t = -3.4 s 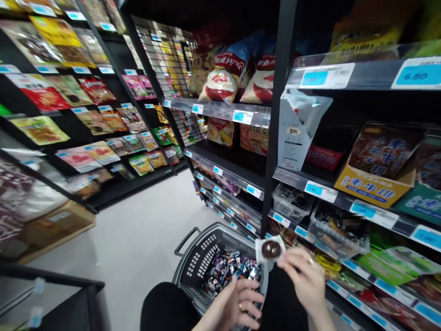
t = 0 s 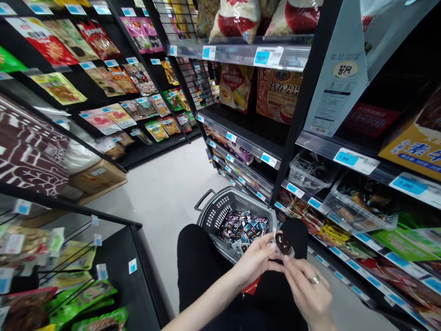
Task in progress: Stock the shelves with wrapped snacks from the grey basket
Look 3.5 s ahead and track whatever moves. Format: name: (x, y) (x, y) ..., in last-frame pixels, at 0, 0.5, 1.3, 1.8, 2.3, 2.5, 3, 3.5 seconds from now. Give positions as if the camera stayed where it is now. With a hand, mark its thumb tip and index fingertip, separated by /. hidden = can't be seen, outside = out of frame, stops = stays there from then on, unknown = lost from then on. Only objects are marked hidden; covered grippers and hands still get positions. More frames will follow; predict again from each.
small white snack packet with dark contents: (283, 244) (270, 240) (280, 263) (253, 240) (249, 248) (248, 252) hidden hidden
small white snack packet with dark contents: hidden hidden hidden hidden hidden hidden (284, 210) (270, 251)
left hand: (276, 245)/(285, 240) (269, 239)/(279, 237) (276, 257)/(279, 247) (250, 241)/(251, 241) unknown
right hand: (290, 269)/(281, 259) (274, 264)/(264, 256) (282, 259)/(274, 252) (307, 193)/(302, 192) (296, 171)/(297, 165) (301, 165)/(300, 168) (300, 208)/(293, 206) (289, 251)/(284, 236)

